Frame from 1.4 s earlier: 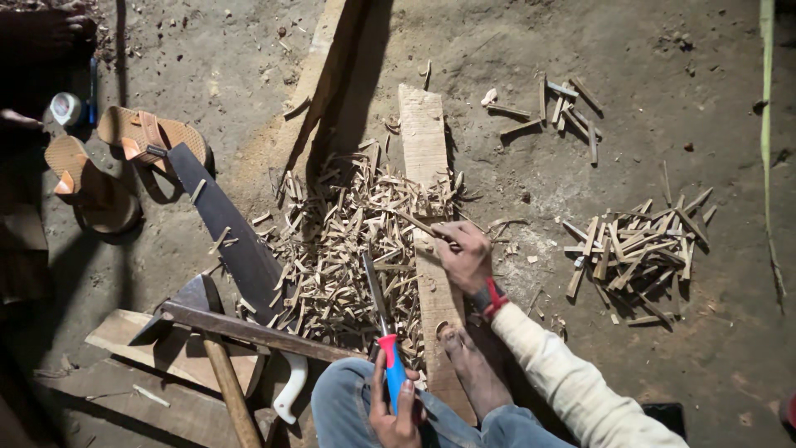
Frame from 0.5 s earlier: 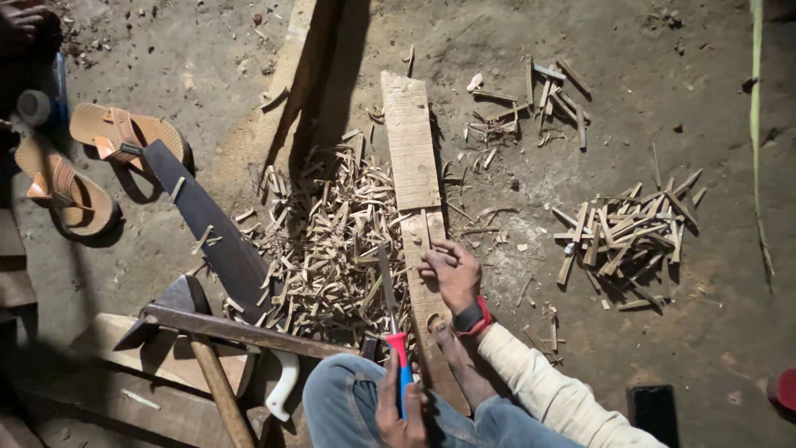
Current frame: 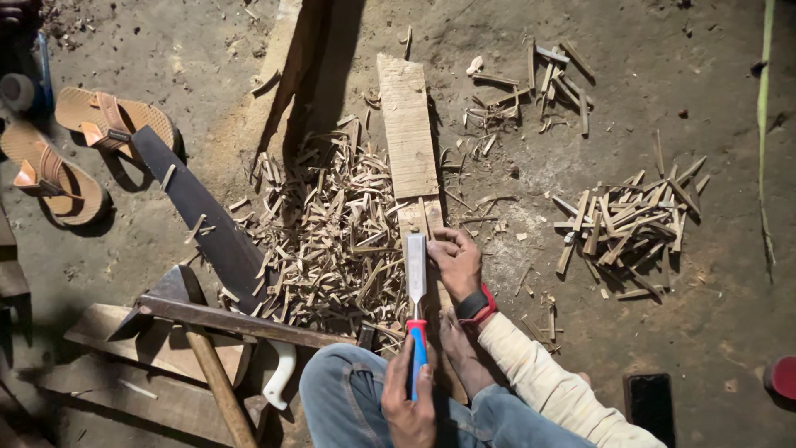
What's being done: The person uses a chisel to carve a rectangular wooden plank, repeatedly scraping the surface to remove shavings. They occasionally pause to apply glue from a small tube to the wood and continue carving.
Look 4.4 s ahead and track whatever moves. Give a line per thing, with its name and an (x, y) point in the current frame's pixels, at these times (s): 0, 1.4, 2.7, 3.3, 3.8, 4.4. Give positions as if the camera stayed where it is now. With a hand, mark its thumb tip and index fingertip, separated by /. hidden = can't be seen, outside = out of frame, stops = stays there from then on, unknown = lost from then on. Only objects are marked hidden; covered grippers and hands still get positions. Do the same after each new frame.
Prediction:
chisel with blue and red handle: (417, 316) (420, 268) (398, 273) (416, 296) (417, 287) (415, 264)
left hand: (422, 368)/(407, 338) (427, 309)/(415, 288) (406, 320)/(395, 298) (422, 345)/(410, 318) (424, 328)/(412, 303) (419, 302)/(409, 283)
right hand: (430, 246)/(435, 233) (434, 243)/(438, 228) (424, 231)/(423, 221) (429, 242)/(432, 231) (426, 242)/(428, 232) (424, 241)/(425, 233)

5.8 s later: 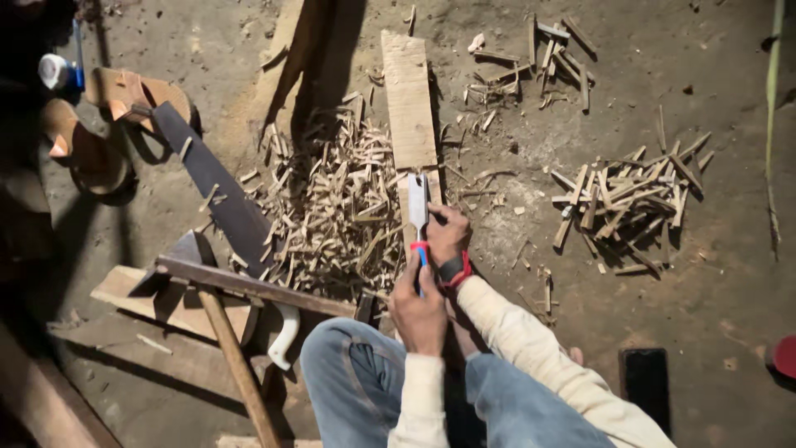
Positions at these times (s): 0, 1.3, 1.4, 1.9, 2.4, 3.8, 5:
chisel with blue and red handle: (419, 236) (394, 266) (401, 267) (414, 268) (415, 264) (411, 236) (405, 273)
left hand: (426, 268)/(417, 251) (403, 307)/(392, 283) (409, 308)/(394, 282) (416, 311)/(408, 287) (417, 298)/(410, 275) (414, 266)/(402, 244) (411, 311)/(401, 290)
right hand: (428, 205)/(429, 195) (429, 206)/(423, 203) (431, 208)/(423, 209) (430, 215)/(424, 220) (429, 218)/(428, 213) (423, 212)/(422, 209) (444, 204)/(437, 179)

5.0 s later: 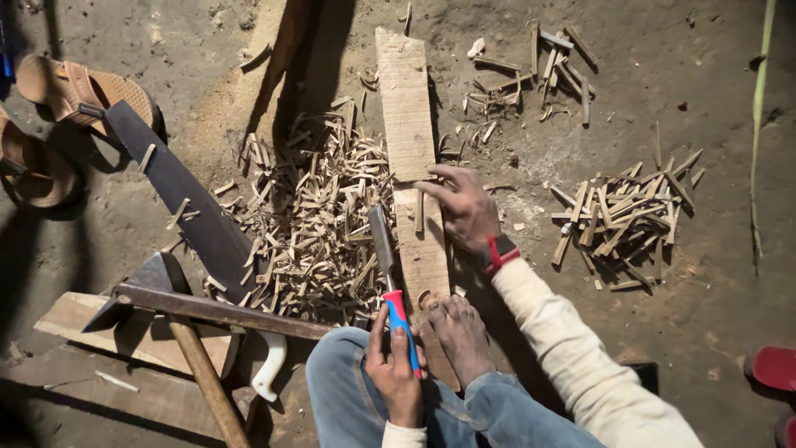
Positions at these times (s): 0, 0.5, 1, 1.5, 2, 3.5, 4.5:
chisel with blue and red handle: (392, 289) (394, 288) (400, 289) (415, 281) (413, 272) (406, 269) (407, 272)
thin wooden stick: (420, 212) (429, 212) (430, 205) (418, 207) (415, 203) (577, 230) hidden
thin wooden stick: (586, 102) (586, 102) (586, 102) (586, 102) (586, 102) (586, 102) (498, 181)
left hand: (399, 329)/(388, 306) (402, 327)/(390, 305) (411, 333)/(393, 307) (421, 327)/(410, 301) (419, 317)/(407, 291) (422, 316)/(398, 292) (419, 330)/(395, 296)
right hand: (431, 214)/(424, 189) (445, 218)/(443, 212) (441, 223)/(435, 217) (429, 229)/(425, 224) (428, 226)/(424, 219) (575, 247)/(588, 235) (496, 196)/(510, 156)

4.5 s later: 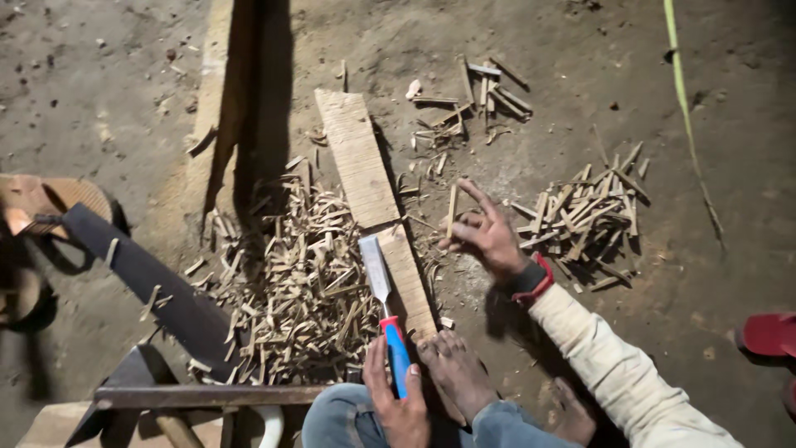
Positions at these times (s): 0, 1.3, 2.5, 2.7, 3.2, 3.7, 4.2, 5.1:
chisel with blue and red handle: (387, 314) (340, 266) (384, 259) (395, 271) (360, 322) (401, 359) (402, 360) (396, 363)
thin wooden stick: (451, 213) (404, 270) hidden hidden (404, 263) (418, 236) (410, 239) (395, 245)
left hand: (410, 370)/(379, 341) (382, 238)/(353, 233) (437, 231)/(395, 219) (440, 250)/(404, 241) (337, 373)/(321, 359) (412, 413)/(393, 381) (412, 407)/(392, 375) (408, 411)/(387, 382)
right hand: (456, 225)/(462, 184) (409, 275)/(406, 264) (411, 280)/(409, 270) (412, 279)/(409, 270) (428, 251)/(428, 240) (432, 252)/(435, 245) (394, 269)/(397, 267) (403, 258)/(409, 253)

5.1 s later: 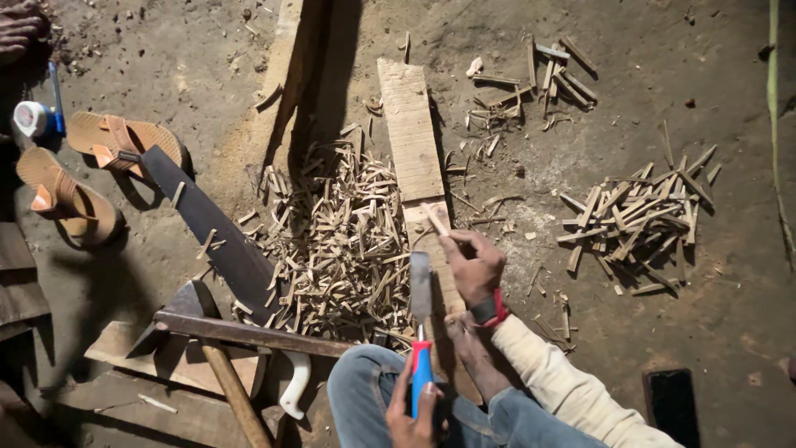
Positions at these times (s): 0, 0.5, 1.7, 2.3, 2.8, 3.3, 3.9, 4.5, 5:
chisel with blue and red handle: (422, 337) (383, 339) (402, 329) (401, 308) (426, 312) (425, 309) (422, 297) (402, 272) (406, 308)
thin wooden stick: (437, 223) hidden (430, 227) (426, 225) (422, 223) (421, 224) (417, 223) (417, 216) (420, 222)
left hand: (428, 384)/(411, 354) (396, 385)/(380, 356) (415, 383)/(398, 353) (426, 364)/(393, 333) (441, 363)/(423, 331) (432, 355)/(421, 332) (429, 343)/(420, 323) (412, 320)/(397, 296) (415, 352)/(403, 329)
right hand: (443, 236)/(450, 232) (449, 247)/(457, 245) (439, 242)/(436, 242) (431, 243)/(432, 231) (433, 243)/(441, 225) (432, 247)/(440, 228) (427, 244)/(435, 226) (421, 231)/(430, 216) (428, 236)/(426, 227)

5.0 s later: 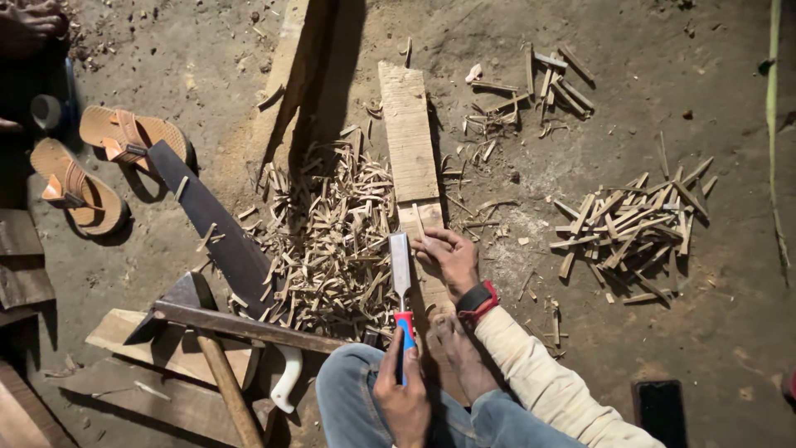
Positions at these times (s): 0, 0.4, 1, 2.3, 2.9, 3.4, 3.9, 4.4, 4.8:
chisel with blue and red handle: (403, 309) (402, 306) (418, 308) (403, 266) (418, 296) (418, 293) (416, 294) (415, 296) (414, 302)
left hand: (410, 352)/(400, 329) (411, 351)/(398, 326) (425, 352)/(413, 325) (409, 306)/(399, 286) (425, 338)/(414, 317) (425, 334)/(413, 313) (421, 339)/(410, 316) (420, 337)/(412, 316) (419, 346)/(410, 325)
right hand: (428, 239)/(426, 230) (434, 237)/(433, 224) (429, 246)/(433, 226) (421, 226)/(428, 208) (438, 233)/(438, 220) (432, 238)/(433, 228) (431, 237)/(422, 238) (428, 237)/(416, 235) (426, 237)/(414, 237)

